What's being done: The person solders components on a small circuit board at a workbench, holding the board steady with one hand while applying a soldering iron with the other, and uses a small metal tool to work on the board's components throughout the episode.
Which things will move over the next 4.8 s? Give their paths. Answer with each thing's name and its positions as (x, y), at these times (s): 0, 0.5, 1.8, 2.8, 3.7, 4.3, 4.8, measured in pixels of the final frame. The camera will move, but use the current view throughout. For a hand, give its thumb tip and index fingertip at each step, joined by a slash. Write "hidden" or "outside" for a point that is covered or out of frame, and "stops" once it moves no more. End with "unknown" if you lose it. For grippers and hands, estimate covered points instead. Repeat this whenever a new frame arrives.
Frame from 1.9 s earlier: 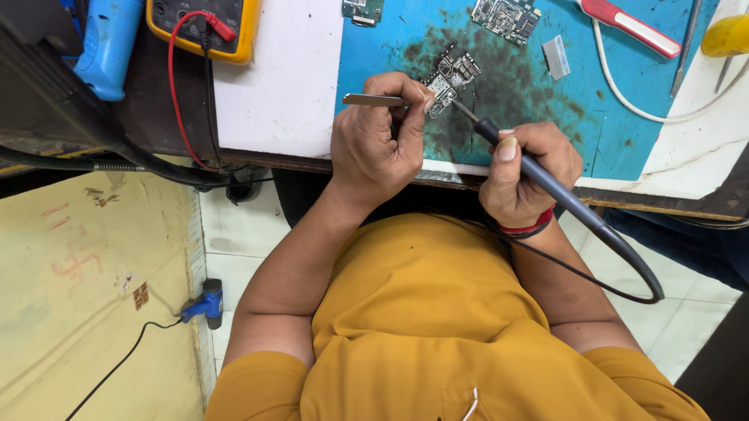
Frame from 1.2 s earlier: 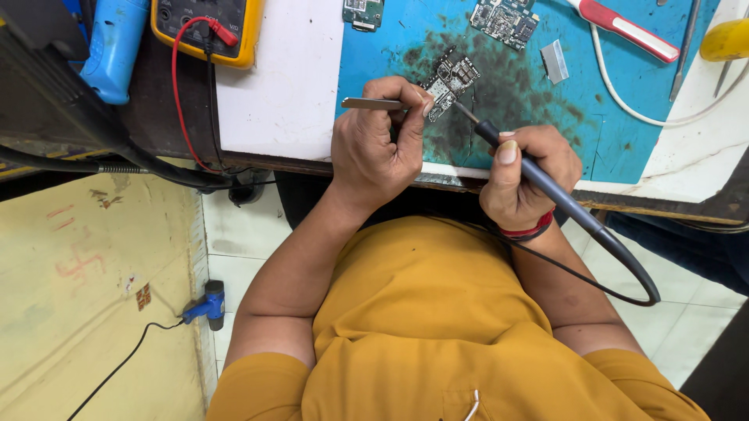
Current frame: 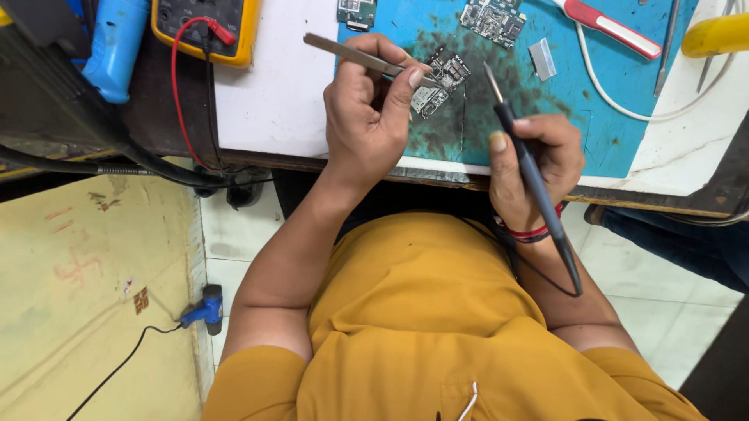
soldering iron with blue-grey handle: (528, 167) (527, 170) (520, 173) (519, 176) (519, 175) (527, 176) (307, 247)
metal tweezers: (371, 61) (384, 65) (385, 67) (385, 67) (385, 68) (384, 61) (397, 82)
left hand: (416, 71)/(400, 56) (424, 73)/(410, 58) (425, 74)/(410, 63) (425, 74)/(411, 63) (424, 74)/(410, 63) (422, 76)/(407, 68) (423, 75)/(402, 73)
right hand: (495, 134)/(520, 119) (485, 131)/(499, 122) (482, 135)/(495, 135) (483, 136)/(495, 136) (483, 136)/(493, 137) (492, 135)/(499, 125) (304, 253)/(275, 235)

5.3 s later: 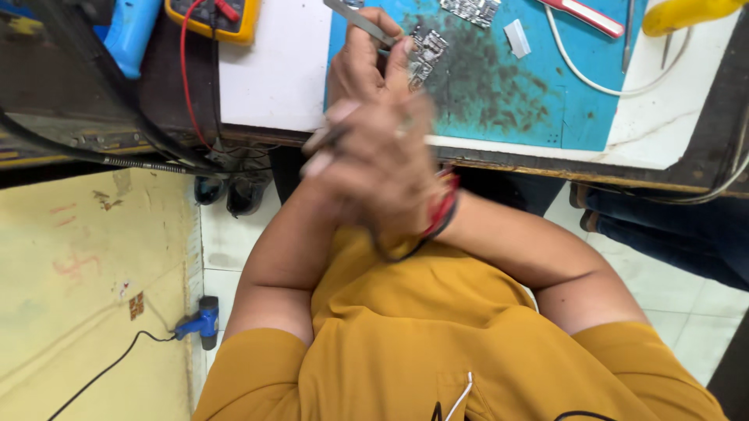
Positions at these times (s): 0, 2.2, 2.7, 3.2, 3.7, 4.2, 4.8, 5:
soldering iron with blue-grey handle: (339, 158) (491, 113) (476, 90) (451, 76) (478, 92) (487, 130) (486, 132) (480, 119)
metal tweezers: (370, 27) hidden (338, 33) (331, 57) (348, 52) (353, 54) (351, 52) (339, 50)
small black L-shaped circuit board: (426, 54) (426, 54) (426, 54) (411, 49) stops
right hand: (335, 178)/(313, 166) (458, 84)/(482, 54) (445, 87)/(470, 30) (402, 87)/(442, 29) (450, 75)/(482, 38) (452, 95)/(461, 95) (450, 93)/(464, 87) (447, 94)/(466, 82)

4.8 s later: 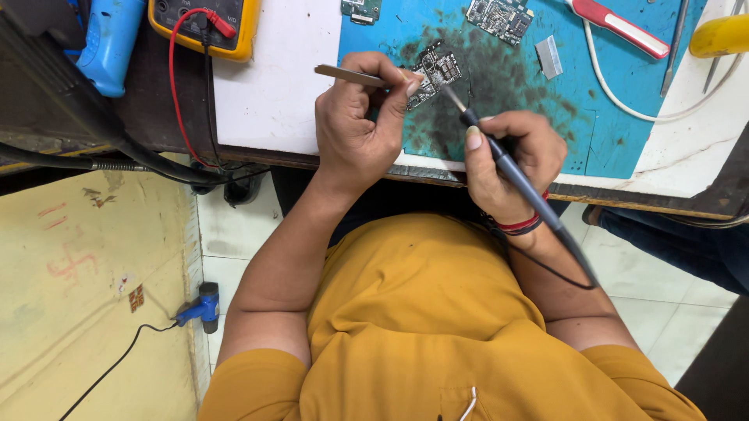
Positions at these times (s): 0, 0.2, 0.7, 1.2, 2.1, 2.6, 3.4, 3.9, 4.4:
soldering iron with blue-grey handle: (510, 171) (505, 158) (506, 178) (504, 181) (505, 180) (504, 182) (511, 186) stops
right hand: (472, 125)/(489, 120) (469, 127)/(492, 116) (468, 132)/(474, 130) (464, 134)/(472, 132) (465, 135)/(472, 133) stops

